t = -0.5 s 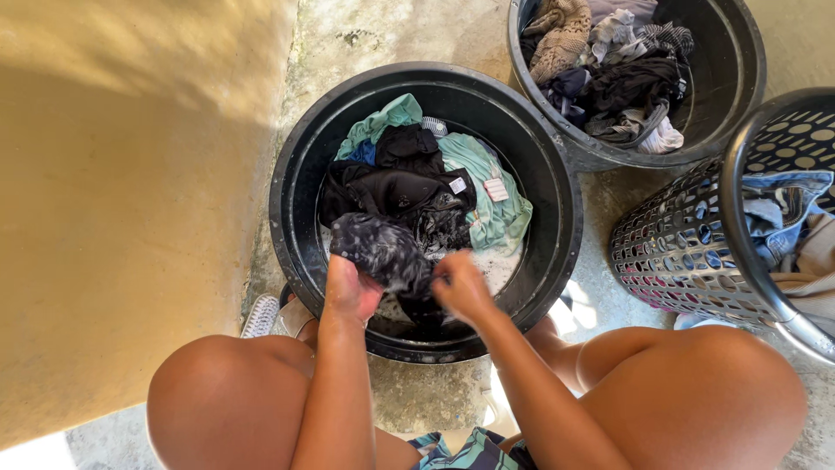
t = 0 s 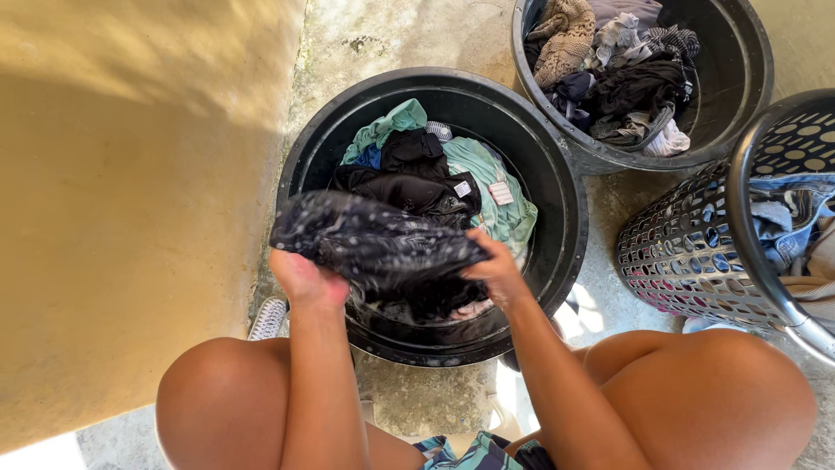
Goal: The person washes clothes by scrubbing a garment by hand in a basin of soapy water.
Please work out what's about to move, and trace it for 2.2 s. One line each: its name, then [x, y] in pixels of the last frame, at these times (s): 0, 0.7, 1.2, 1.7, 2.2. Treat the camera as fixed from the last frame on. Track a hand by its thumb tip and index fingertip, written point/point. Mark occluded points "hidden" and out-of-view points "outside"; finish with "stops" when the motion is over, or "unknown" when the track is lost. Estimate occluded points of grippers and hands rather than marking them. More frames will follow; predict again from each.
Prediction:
dark soapy garment: [376, 244] [429, 269] [406, 279] [429, 263] [401, 275]
left hand: [287, 214]/[320, 199] [399, 258]/[412, 266] [435, 300]/[398, 283] [422, 239]/[418, 248] [393, 248]/[419, 257]
right hand: [450, 278]/[448, 254] [459, 235]/[471, 233] [452, 320]/[457, 302] [460, 292]/[464, 280] [392, 278]/[398, 270]

